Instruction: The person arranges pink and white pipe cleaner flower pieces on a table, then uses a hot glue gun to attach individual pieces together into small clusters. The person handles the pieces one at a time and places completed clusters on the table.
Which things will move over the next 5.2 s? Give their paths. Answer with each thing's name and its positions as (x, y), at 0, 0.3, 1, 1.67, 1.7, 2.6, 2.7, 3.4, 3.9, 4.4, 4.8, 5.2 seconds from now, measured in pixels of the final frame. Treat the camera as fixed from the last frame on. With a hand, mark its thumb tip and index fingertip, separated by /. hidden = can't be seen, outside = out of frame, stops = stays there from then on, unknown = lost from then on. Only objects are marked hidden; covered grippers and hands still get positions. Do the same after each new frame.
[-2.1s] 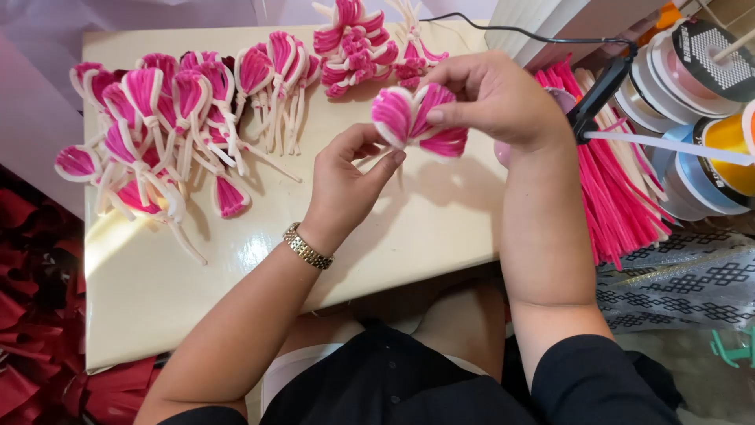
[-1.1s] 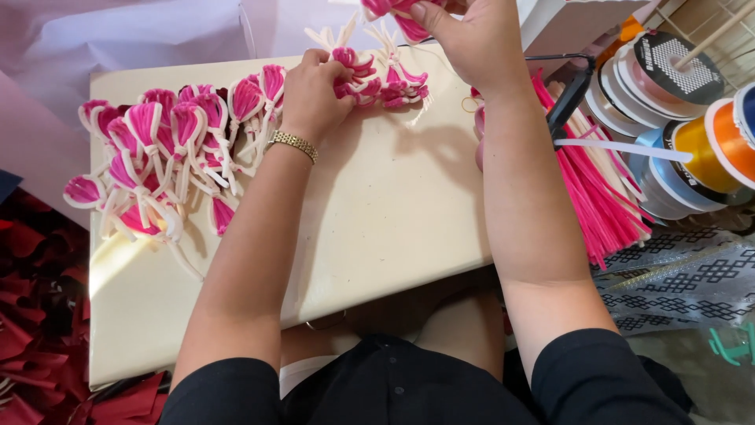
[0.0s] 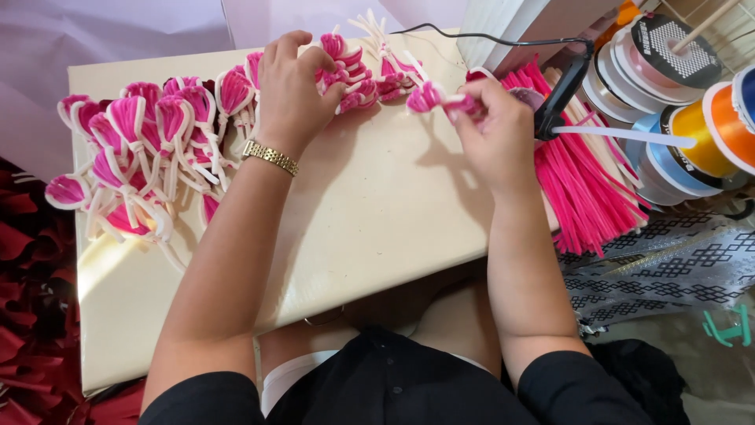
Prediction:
pink and white petal cluster: (439, 99) (427, 125) (418, 114) (423, 110) (424, 110) (431, 111) (436, 115) (451, 132) (468, 104) (427, 26) (394, 9) (413, 28)
pink and white petal cluster: (398, 78) (398, 78) (398, 78) (398, 78) (398, 78) (398, 78) (398, 78) (398, 78) (398, 78) (398, 78) (389, 83) (427, 87)
pink mug: (528, 109) (528, 109) (528, 109) (528, 109) (528, 109) (528, 109) (528, 109) (514, 125) (519, 124) (526, 119) stops
left hand: (337, 85)/(329, 71) (338, 84)/(338, 73) (336, 92)/(337, 83) (332, 74)/(328, 64) (330, 70)/(327, 62) (316, 45)/(317, 30) (322, 41)/(312, 20) (427, 139)/(436, 127) (425, 99)/(439, 108) (388, 33)/(401, 33) (360, 19)/(374, 15) (384, 38)/(392, 39)
right hand: (451, 108)/(455, 104) (446, 134)/(442, 121) (447, 130)/(440, 127) (443, 121)/(440, 106) (442, 119)/(440, 105) (448, 125)/(444, 98) (465, 143)/(462, 132) (499, 148)/(581, 110) (502, 146)/(565, 117) (449, 122)/(450, 116) (398, 98)/(383, 65) (434, 97)/(435, 81)

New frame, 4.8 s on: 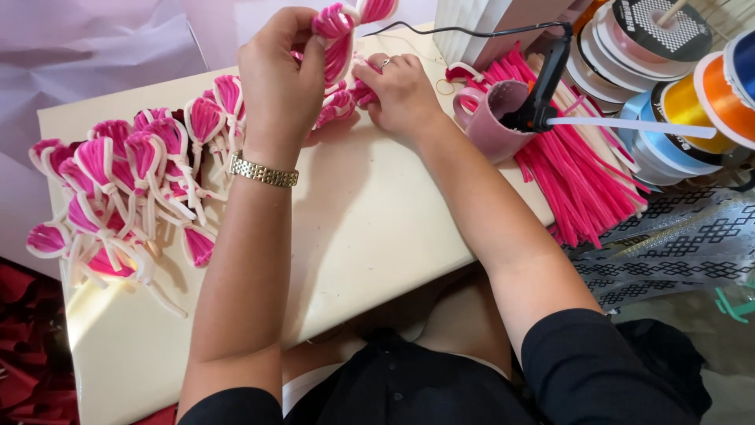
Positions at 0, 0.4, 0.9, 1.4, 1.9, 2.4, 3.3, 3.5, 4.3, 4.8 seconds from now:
pink and white petal cluster: (344, 26) (372, 39) (394, 76) (395, 84) (396, 84) (385, 86) (365, 99) (369, 98) (384, 88) (384, 88)
pink and white petal cluster: (363, 90) (404, 90) (426, 85) (428, 82) (431, 79) (429, 77) (437, 81) stops
pile of pink and white petal clusters: (334, 106) (334, 106) (334, 106) (334, 106) (334, 106) (334, 106) (327, 96) (326, 97) (308, 91) (296, 92)
pink and white petal cluster: (295, 70) (295, 70) (295, 70) (295, 70) (295, 70) (295, 70) (291, 57) stops
left hand: (315, 36)/(329, 31) (347, 50)/(355, 50) (358, 73)/(371, 79) (360, 84)/(370, 95) (364, 82)/(369, 89) (337, 79)/(359, 62) (345, 108)/(327, 92) (332, 103)/(329, 82) (279, 108)/(290, 74) (279, 51)/(290, 51)
right hand: (375, 104)/(355, 73) (413, 98)/(412, 82) (430, 99)/(423, 88) (432, 94)/(426, 85) (428, 95)/(426, 85) (428, 100)/(424, 75) (353, 111)/(374, 84) (384, 107)/(371, 63) (417, 167)/(408, 147) (415, 170)/(407, 156)

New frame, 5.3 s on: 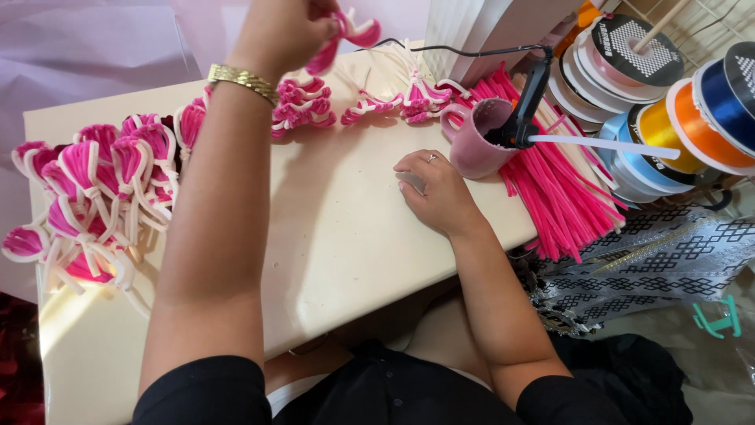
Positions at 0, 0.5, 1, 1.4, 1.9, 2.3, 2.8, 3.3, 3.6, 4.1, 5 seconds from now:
pink and white petal cluster: (342, 35) (376, 77) (362, 87) (370, 93) (372, 76) (373, 67) (375, 80) (380, 88) (381, 90) (380, 71) (384, 78)
left hand: (334, 23)/(341, 21) (355, 61)/(366, 66) (351, 64)/(358, 52) (354, 92)/(367, 94) (339, 73)/(353, 81) (344, 52)/(351, 63) (348, 77)/(361, 84) (369, 81)/(369, 74) (360, 75)/(369, 71) (359, 53)/(364, 64) (366, 57)/(370, 53)

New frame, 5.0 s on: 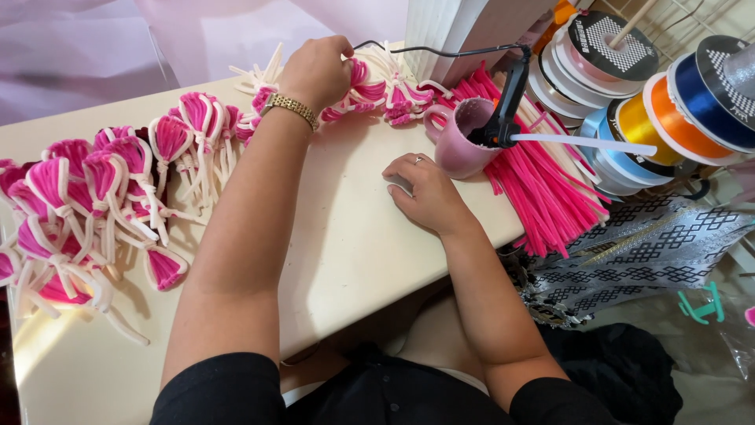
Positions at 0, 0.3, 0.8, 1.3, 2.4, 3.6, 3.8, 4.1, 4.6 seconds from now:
pink and white petal cluster: (363, 80) (363, 78) (354, 83) (356, 87) (344, 84) stops
left hand: (345, 60)/(349, 55) (341, 55)/(354, 59) (326, 67)/(342, 58) (335, 78)/(348, 69) (71, 172)/(95, 176) (89, 168)/(104, 180) (59, 165)/(83, 175) (81, 175)/(84, 181) (92, 177)/(87, 183)
right hand: (394, 188)/(385, 177) (395, 187)/(385, 177) (394, 187)/(386, 176) (395, 187)/(387, 177) (373, 189)/(366, 185) (361, 202)/(352, 198) (360, 202)/(354, 195) (245, 189)/(234, 177) (230, 150)/(246, 157)

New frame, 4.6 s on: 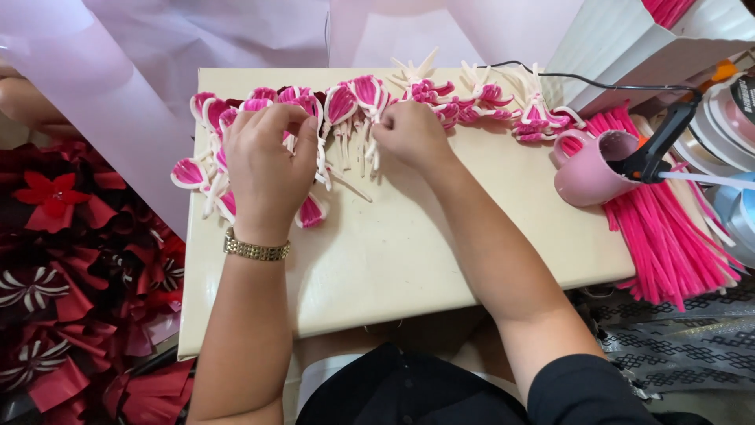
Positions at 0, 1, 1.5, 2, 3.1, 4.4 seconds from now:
pink and white petal with stem: (369, 94) (427, 147) (439, 165) (439, 172) (443, 176) (460, 161)
left hand: (313, 119)/(305, 124) (420, 174)/(425, 184) (423, 172)/(416, 199) (436, 188)/(435, 208) (442, 194)/(443, 210) (387, 159)/(385, 145)
right hand: (379, 130)/(389, 139) (439, 147)/(423, 108) (433, 146)/(431, 171) (430, 156)/(453, 161) (439, 168)/(454, 173) (447, 143)/(467, 171)

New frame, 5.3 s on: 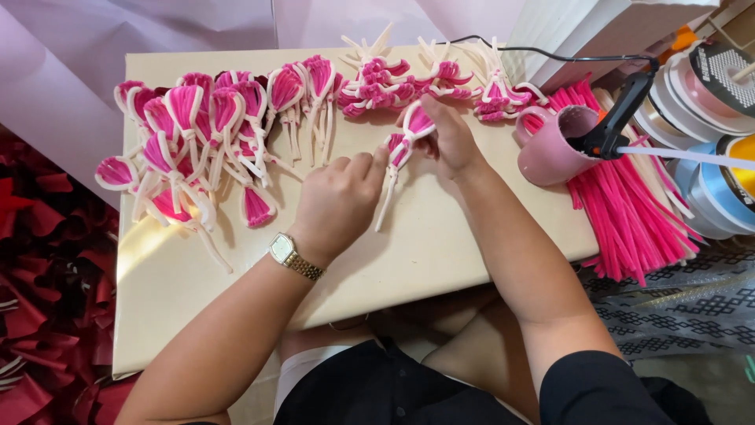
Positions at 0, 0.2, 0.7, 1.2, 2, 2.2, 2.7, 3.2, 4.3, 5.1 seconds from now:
pink and white petal with stem: (418, 120) (417, 120) (406, 152) (406, 163) stops
left hand: (374, 167)/(381, 151) (386, 190)/(385, 158) (391, 182)/(394, 195) (396, 183)/(402, 200) (402, 190)/(406, 199) (402, 184)/(411, 198) (391, 187)/(389, 208) (388, 187)/(383, 200) (402, 199)/(401, 210) (401, 197)/(401, 213)
right hand: (426, 94)/(400, 123) (416, 102)/(413, 124) (388, 127)/(396, 154) (387, 140)/(399, 168) (398, 142)/(409, 169) (401, 141)/(410, 165) (388, 146)/(399, 171) (389, 143)/(398, 172) (396, 152)/(418, 168) (398, 153)/(416, 161)

